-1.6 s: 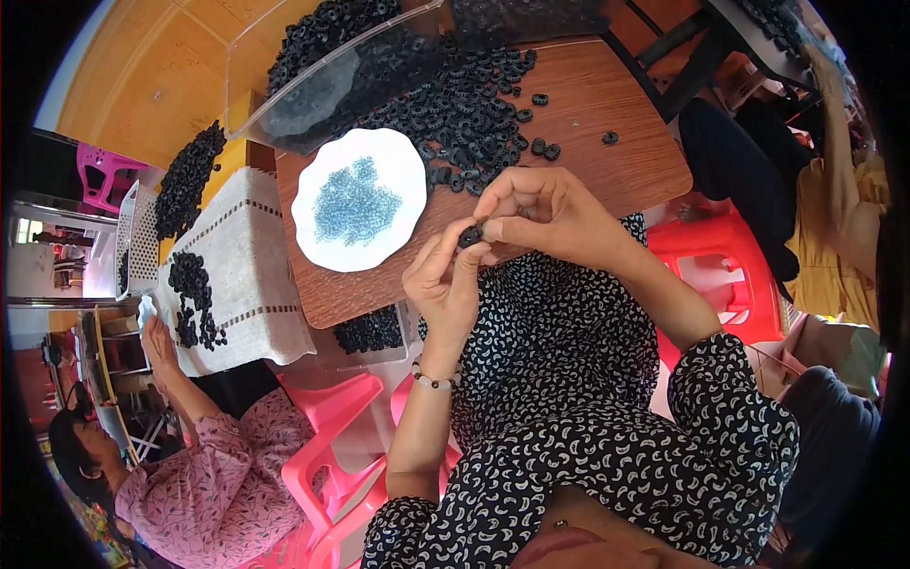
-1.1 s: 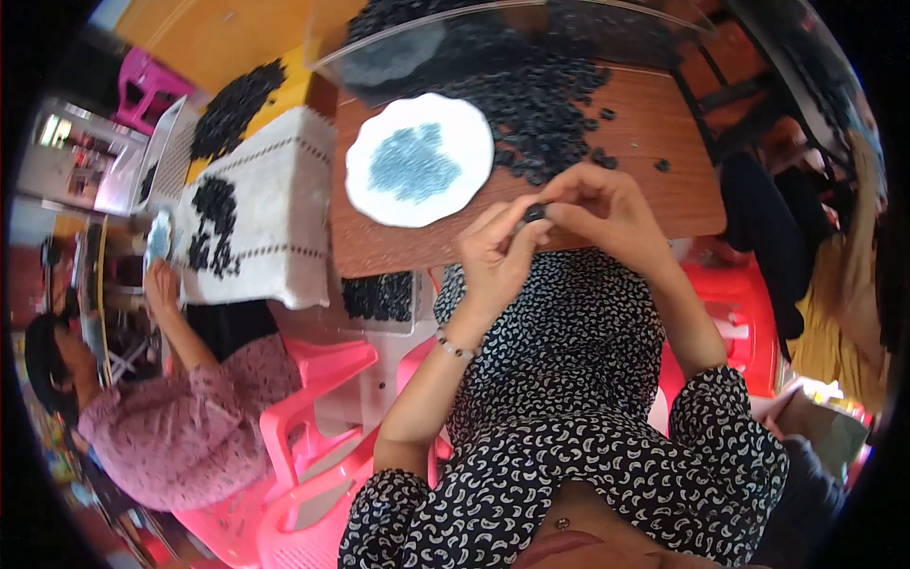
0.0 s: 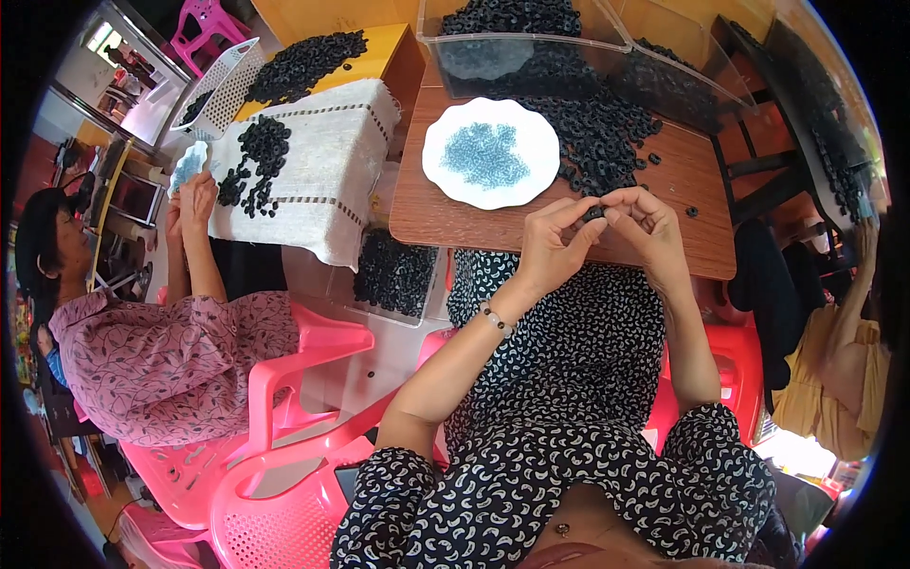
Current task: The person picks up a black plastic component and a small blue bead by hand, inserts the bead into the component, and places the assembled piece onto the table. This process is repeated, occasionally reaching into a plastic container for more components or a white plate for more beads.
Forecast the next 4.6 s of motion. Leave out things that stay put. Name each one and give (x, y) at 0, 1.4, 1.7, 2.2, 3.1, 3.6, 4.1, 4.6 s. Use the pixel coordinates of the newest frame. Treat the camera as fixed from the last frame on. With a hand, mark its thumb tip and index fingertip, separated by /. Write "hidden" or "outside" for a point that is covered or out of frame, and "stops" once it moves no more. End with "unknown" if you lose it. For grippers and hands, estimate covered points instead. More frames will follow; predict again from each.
black plastic component: (594, 212) (586, 228) (583, 232) (585, 242) (587, 238) (597, 251) (591, 254) (589, 238)
left hand: (601, 224)/(599, 200) (588, 235)/(595, 213) (581, 241)/(588, 219) (580, 245)/(588, 229) (590, 247)/(592, 228) (600, 262)/(601, 235) (600, 263)/(599, 239) (592, 257)/(589, 224)
right hand: (612, 212)/(604, 200) (608, 229)/(601, 217) (605, 234)/(599, 228) (601, 244)/(605, 246) (614, 241)/(601, 229) (621, 240)/(575, 251) (609, 248)/(574, 259) (614, 223)/(583, 237)

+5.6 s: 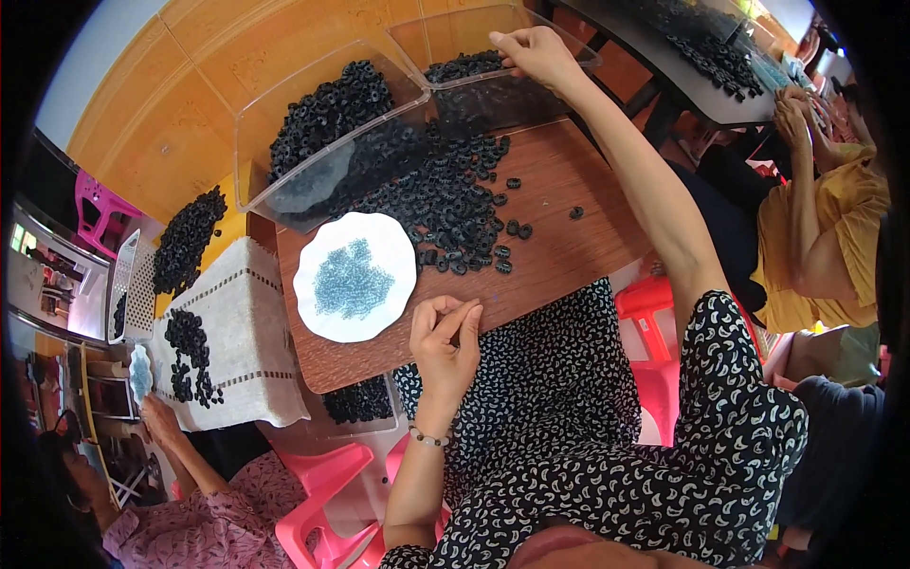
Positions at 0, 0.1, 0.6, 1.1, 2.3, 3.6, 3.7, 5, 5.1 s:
black plastic component: (513, 184) (513, 184) (510, 183) (488, 226) (463, 304) (411, 300) stops
left hand: (477, 309)/(473, 300) (477, 310)/(473, 303) (480, 316)/(476, 312) (472, 312)/(468, 305) (473, 312)/(464, 291) (425, 298)/(417, 285) (426, 298)/(418, 286) (430, 300)/(417, 284) (422, 301)/(409, 284)
right hand: (489, 40)/(499, 49) (498, 55)/(503, 61) (515, 185)/(518, 170) (496, 227)/(480, 227) (463, 295)/(465, 288) (380, 263)/(382, 260) (378, 262)/(382, 259) (374, 253)/(375, 249) (370, 255)/(374, 255)

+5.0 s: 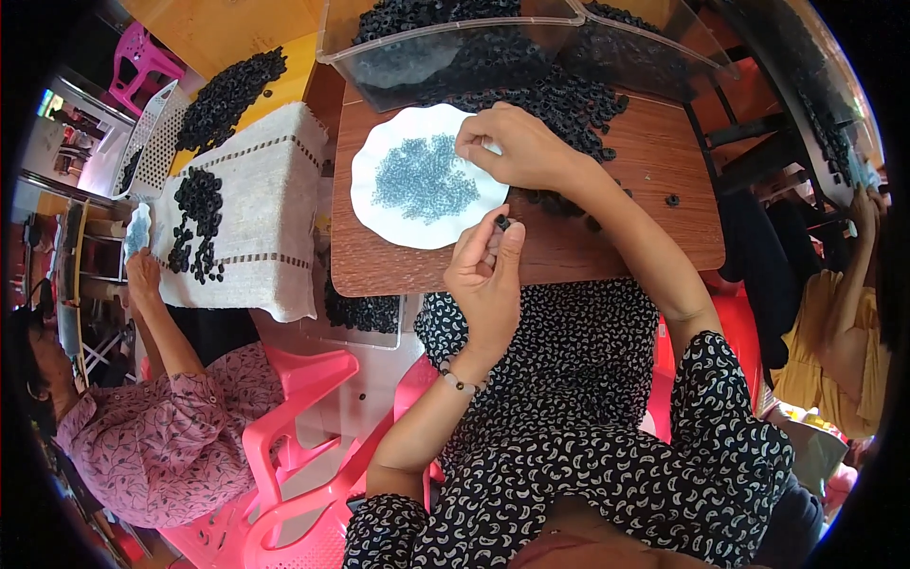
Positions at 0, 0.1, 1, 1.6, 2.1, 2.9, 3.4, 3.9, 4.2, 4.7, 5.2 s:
black plastic component: (502, 222) (495, 221) (522, 232) (524, 239) (523, 237) (528, 238) (533, 240) (541, 243) (547, 245) (555, 257) (565, 260)
small blue bead: hidden (458, 156) (527, 221) hidden hidden hidden hidden hidden hidden hidden hidden
left hand: (519, 228)/(506, 206) (511, 226)/(498, 203) (537, 241)/(520, 209) (531, 245)/(528, 219) (537, 244)/(529, 222) (544, 246)/(532, 222) (547, 248)/(536, 224) (553, 251)/(547, 222) (551, 254)/(548, 225) (554, 261)/(554, 239) (561, 265)/(561, 243)
right hand: (466, 156)/(466, 152) (465, 156)/(466, 158) (538, 221)/(535, 217) (586, 158)/(583, 159) (640, 125)/(640, 127) (605, 127)/(602, 124) (601, 132)/(602, 125) (571, 231)/(560, 225) (566, 243)/(561, 234) (573, 252)/(586, 251) (579, 264)/(582, 258)

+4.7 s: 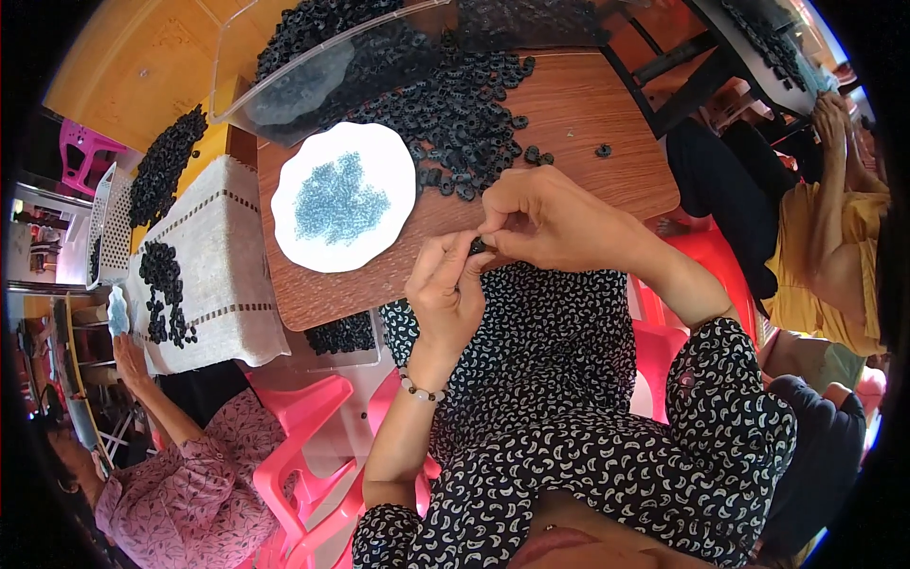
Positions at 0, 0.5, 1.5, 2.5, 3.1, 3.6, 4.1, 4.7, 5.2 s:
black plastic component: (478, 246) (488, 247) (502, 258) hidden hidden hidden hidden hidden hidden
black plastic component: (518, 197) (518, 197) (518, 197) (518, 197) (518, 197) (516, 195) (508, 198) (492, 218) (477, 236)
left hand: (482, 250)/(475, 227) (490, 252)/(483, 230) (500, 267)/(500, 237) (488, 249)/(466, 222) (480, 238)/(475, 229) (483, 244)/(479, 234) (485, 243)/(481, 228) (502, 259)/(502, 227) (482, 242)/(477, 216)
right hand: (492, 238)/(507, 232) (500, 250)/(504, 241) (514, 245)/(471, 265) (486, 153)/(507, 154) outside (528, 202)/(533, 185) (521, 205)/(520, 192) (505, 244)/(511, 255) (491, 223)/(502, 236)

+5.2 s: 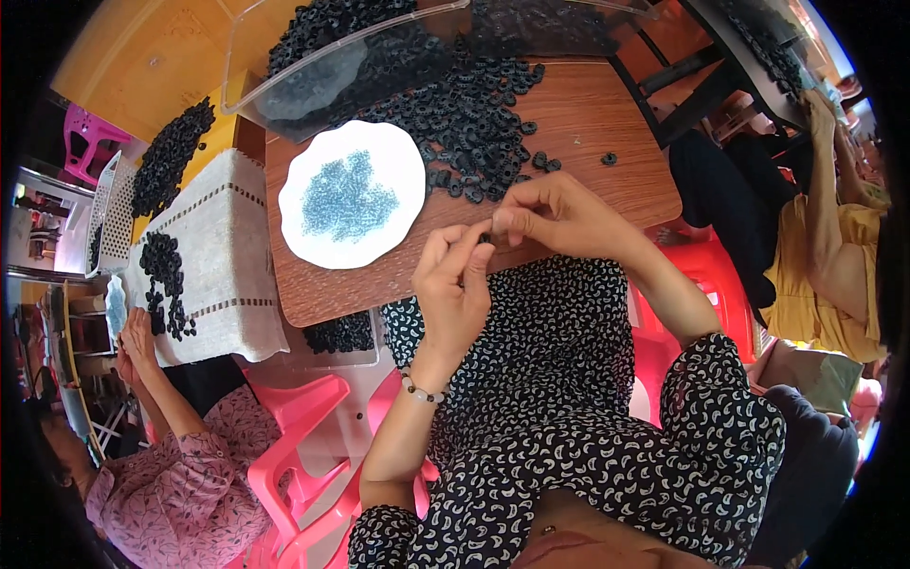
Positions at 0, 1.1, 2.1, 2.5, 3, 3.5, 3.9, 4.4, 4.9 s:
black plastic component: (485, 239) (425, 231) (420, 232) (420, 238) (451, 243) (463, 250) (485, 250) (521, 267) (518, 264)
small blue bead: hidden hidden (357, 167) (410, 198) (451, 223) hidden hidden hidden hidden
left hand: (489, 244)/(485, 219) (432, 231)/(447, 213) (427, 230)/(442, 208) (411, 245)/(438, 207) (449, 255)/(459, 214) (445, 249)/(481, 228) (458, 246)/(494, 247) (506, 282)/(519, 257) (508, 278)/(522, 261)
right hand: (499, 226)/(508, 240) (367, 185)/(358, 175) (355, 160)/(356, 164) (409, 187)/(402, 194) (455, 208)/(443, 216) (478, 240)/(458, 225) (496, 263)/(477, 248) (527, 282)/(519, 259) (526, 204)/(512, 176)

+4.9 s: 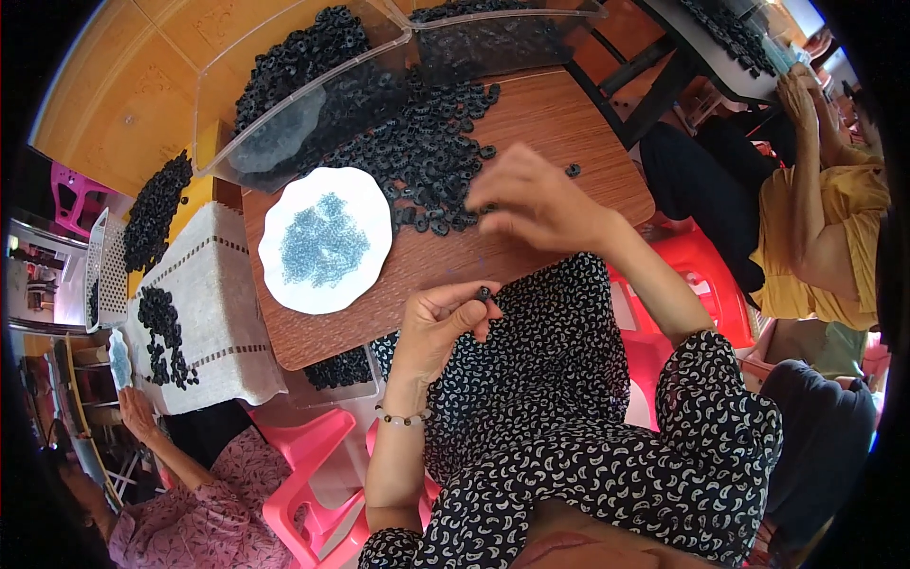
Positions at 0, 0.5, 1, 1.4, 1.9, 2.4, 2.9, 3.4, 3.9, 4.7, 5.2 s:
black plastic component: (483, 293) (481, 287) (481, 286) (475, 279) (478, 280) (476, 279) (476, 277) (458, 272) stops
small black plastic insert: hidden hidden hidden hidden hidden hidden hidden (445, 189) (459, 262) stops
left hand: (480, 305)/(493, 286) (478, 294)/(490, 280) (480, 293)/(492, 279) (473, 287)/(486, 273) (477, 289)/(489, 275) (481, 289)/(481, 267) (482, 288)/(482, 268) (467, 283)/(464, 258) (462, 280)/(448, 254) stops
right hand: (489, 231)/(471, 206) (484, 183)/(455, 163) (485, 208)/(456, 193) (506, 165)/(487, 146) (502, 223)/(471, 196) (473, 184)/(466, 180) (464, 188)/(456, 185) (461, 191)/(443, 176) (470, 263)/(455, 255) (474, 270)/(463, 258) (474, 268)/(468, 254)

